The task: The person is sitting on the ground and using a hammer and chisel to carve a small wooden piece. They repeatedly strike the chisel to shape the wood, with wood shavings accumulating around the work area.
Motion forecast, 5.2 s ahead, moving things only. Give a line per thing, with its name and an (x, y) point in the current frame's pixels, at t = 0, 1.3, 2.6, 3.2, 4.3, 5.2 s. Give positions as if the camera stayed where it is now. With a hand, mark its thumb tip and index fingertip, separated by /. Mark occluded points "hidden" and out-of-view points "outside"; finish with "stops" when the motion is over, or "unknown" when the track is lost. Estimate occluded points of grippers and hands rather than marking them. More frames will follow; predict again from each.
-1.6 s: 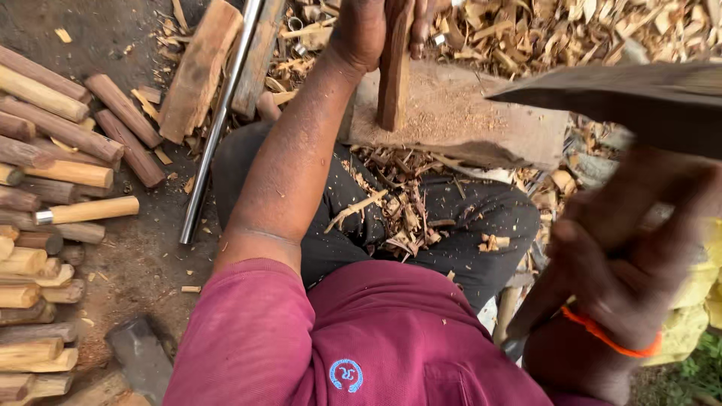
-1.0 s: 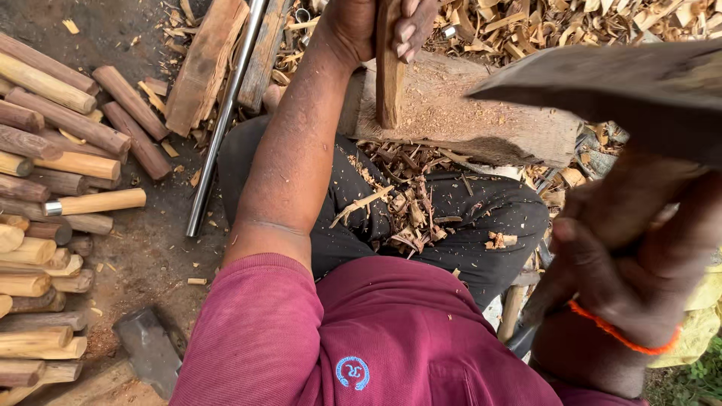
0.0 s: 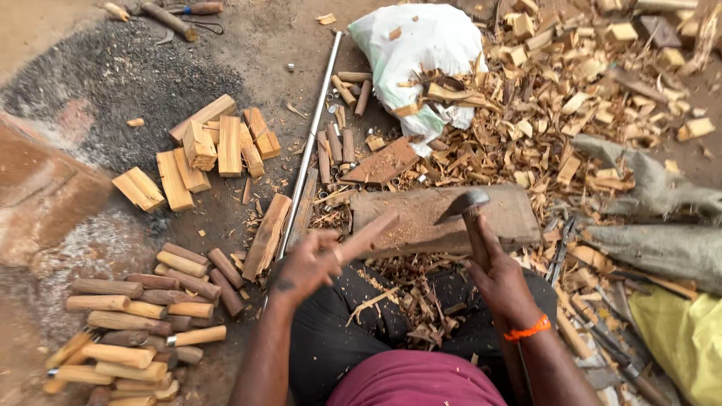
dark brown tapered wooden piece: (359, 241) (393, 187) (385, 206) (384, 204) (391, 204) (390, 202)
adze with metal head and wooden handle: (481, 242) (482, 245) (480, 248) (454, 219) (454, 219) (537, 220)
left hand: (341, 251)/(334, 238) (375, 155)/(407, 152) (375, 161)/(397, 174) (389, 170)/(398, 177) stops
right hand: (467, 266)/(483, 217) (468, 269)/(490, 220) (474, 273)/(482, 218) (460, 248)/(470, 180) (449, 249)/(460, 203) (491, 257)/(513, 191)

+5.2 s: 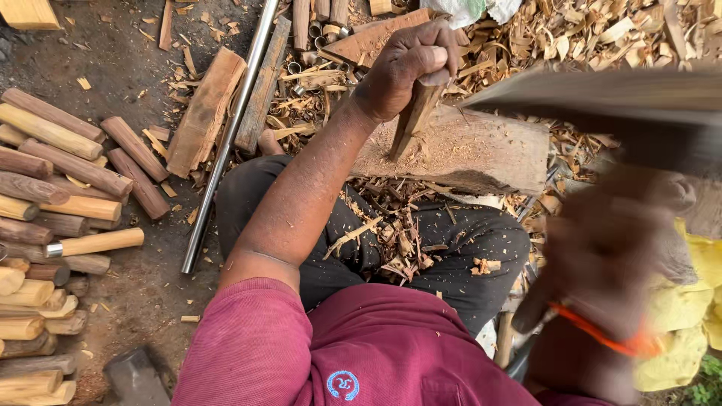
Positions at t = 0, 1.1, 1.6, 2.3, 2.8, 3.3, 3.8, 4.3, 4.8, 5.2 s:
dark brown tapered wooden piece: (417, 113) (414, 108) (410, 98) (415, 107) (415, 104) (410, 105) (410, 105) (412, 104) (412, 101) (410, 95)
adze with metal head and wooden handle: (626, 209) (475, 182) (478, 162) (714, 237) (720, 201) (671, 183) (599, 174) (518, 174) (467, 183) (455, 185)
left hand: (440, 57)/(445, 72) (431, 42)/(441, 58) (436, 52)/(441, 58) (434, 59)/(445, 73) (432, 56)/(443, 70) (429, 47)/(440, 65) (430, 46)/(445, 60) (434, 43)/(449, 55) (427, 35)/(445, 47) (423, 33)/(441, 47)
right hand: (535, 227)/(611, 161) (468, 220)/(497, 161) (472, 203)/(488, 146) (603, 242)/outside (589, 241)/(697, 170) (579, 207)/(612, 177) (524, 233)/(591, 162) (486, 214)/(532, 136) (455, 209)/(485, 137) (465, 207)/(500, 142)

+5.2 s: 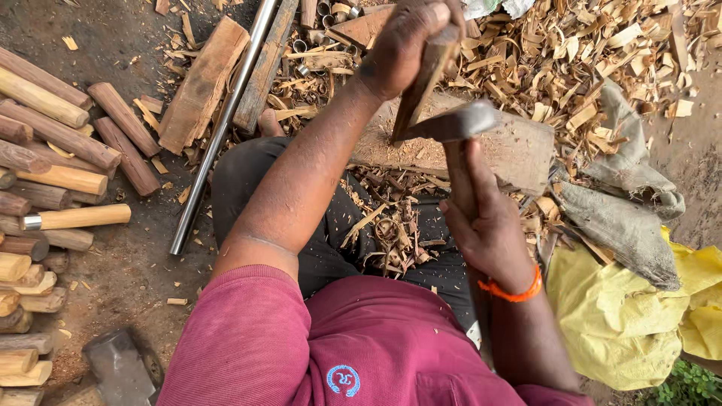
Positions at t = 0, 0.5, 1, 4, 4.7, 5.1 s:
dark brown tapered wooden piece: (422, 85) (423, 87) (418, 83) (392, 99) (434, 99) (448, 103)
adze with metal head and wooden handle: (463, 180) (473, 177) (470, 175) (488, 185) (525, 218) (526, 216)
left hand: (442, 21)/(458, 37) (435, 20)/(458, 38) (432, 17)/(443, 41) (423, 43)/(415, 33) (449, 31)/(467, 58) (450, 44)/(483, 59)
right hand: (471, 204)/(514, 139) (471, 205)/(513, 146) (457, 210)/(485, 154) (461, 223)/(481, 193) (495, 227)/(557, 190) (495, 223)/(562, 186)

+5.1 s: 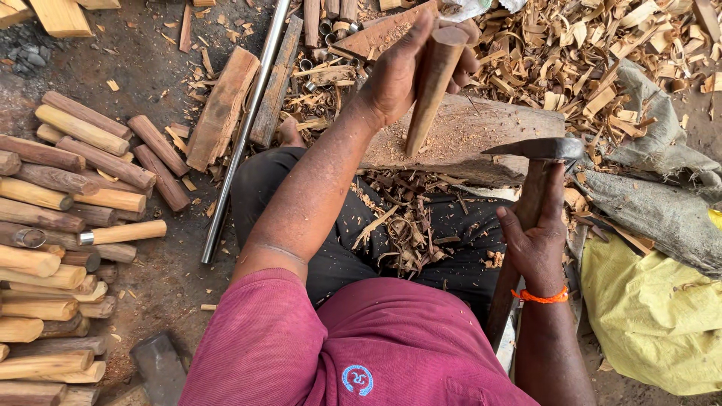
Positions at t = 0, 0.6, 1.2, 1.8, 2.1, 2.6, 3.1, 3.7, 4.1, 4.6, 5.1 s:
adze with metal head and wooden handle: (532, 200) (531, 201) (646, 194) outside (548, 166) (581, 156) (473, 174) (602, 171) (521, 163) (502, 163) (514, 159)
left hand: (421, 32)/(463, 43) (423, 24)/(463, 42) (444, 47)/(463, 69) (443, 42)/(461, 63) (446, 40)/(459, 61) (454, 39)/(469, 61) (456, 42)/(470, 65) (455, 45)/(469, 65) (452, 40)/(470, 56) (446, 37)/(466, 54) (452, 37)/(466, 52)
right hand: (501, 210)/(565, 164) (503, 214)/(563, 168) (572, 213)/(698, 130) (620, 169)/outside (540, 200)/(596, 140) (550, 194)/(632, 136) (486, 200)/(484, 144) (552, 206)/(633, 131) (543, 196)/(604, 132) (519, 196)/(540, 132) (500, 193)/(518, 142)

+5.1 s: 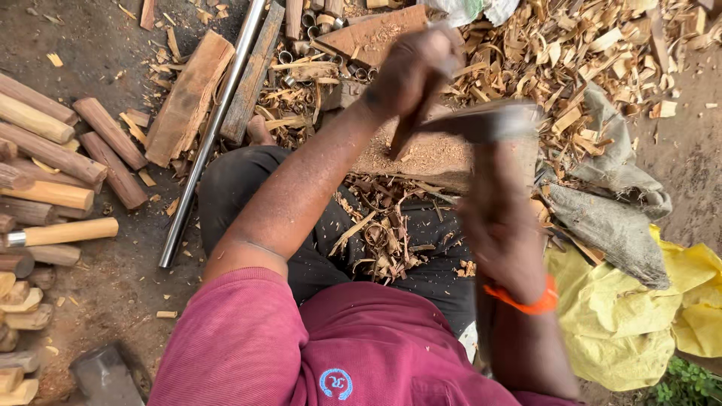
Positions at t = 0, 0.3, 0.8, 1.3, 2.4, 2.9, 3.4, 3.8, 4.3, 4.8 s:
dark brown tapered wooden piece: (417, 111) (420, 105) (422, 107) (421, 106) (411, 95) (410, 106) stops
adze with metal head and wooden handle: (493, 180) (607, 216) (671, 220) (622, 215) (462, 185) (512, 168) (491, 173) (684, 222) (688, 248) (601, 207)
left hand: (441, 52)/(452, 66) (435, 49)/(451, 64) (436, 50)/(452, 68) (439, 49)/(458, 65) (421, 21)/(445, 44) (437, 44)/(441, 72) (438, 48)/(438, 75) (432, 49)/(444, 67) (435, 50)/(440, 76) (430, 48)/(432, 72)
right hand: (477, 212)/(499, 165) (523, 237)/(590, 199) (536, 231)/(598, 191) (529, 235)/(575, 178) (452, 213)/(475, 153) (503, 205)/(557, 140) (483, 225)/(496, 168) (567, 218)/(619, 192) (556, 245)/(616, 201) (506, 217)/(585, 144)

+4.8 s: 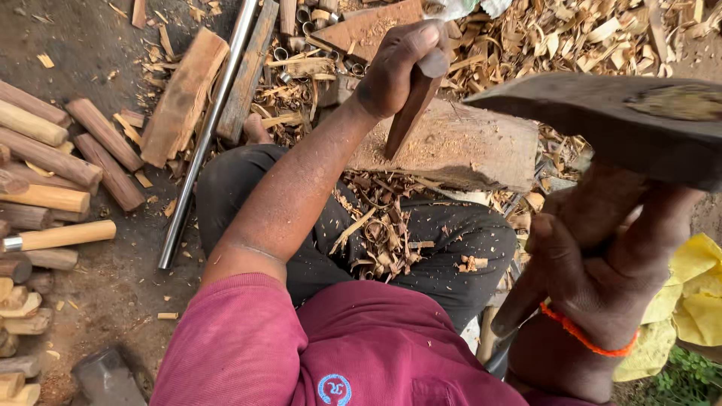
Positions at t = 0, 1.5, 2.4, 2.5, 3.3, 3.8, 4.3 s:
adze with metal head and wooden handle: (604, 203) (682, 203) (512, 183) (606, 199) (469, 185) (457, 186) (444, 188)
left hand: (427, 43)/(430, 68) (434, 45)/(434, 71) (448, 52)/(445, 73) (446, 51)/(445, 72) (436, 37)/(443, 57) (434, 35)/(438, 57) (443, 42)/(442, 56)
right hand: (506, 215)/(587, 139) (550, 228)/(647, 161) (496, 220)/(549, 145) (520, 225)/(607, 161) (471, 208)/(514, 138) (465, 212)/(488, 158) (439, 210)/(456, 146)

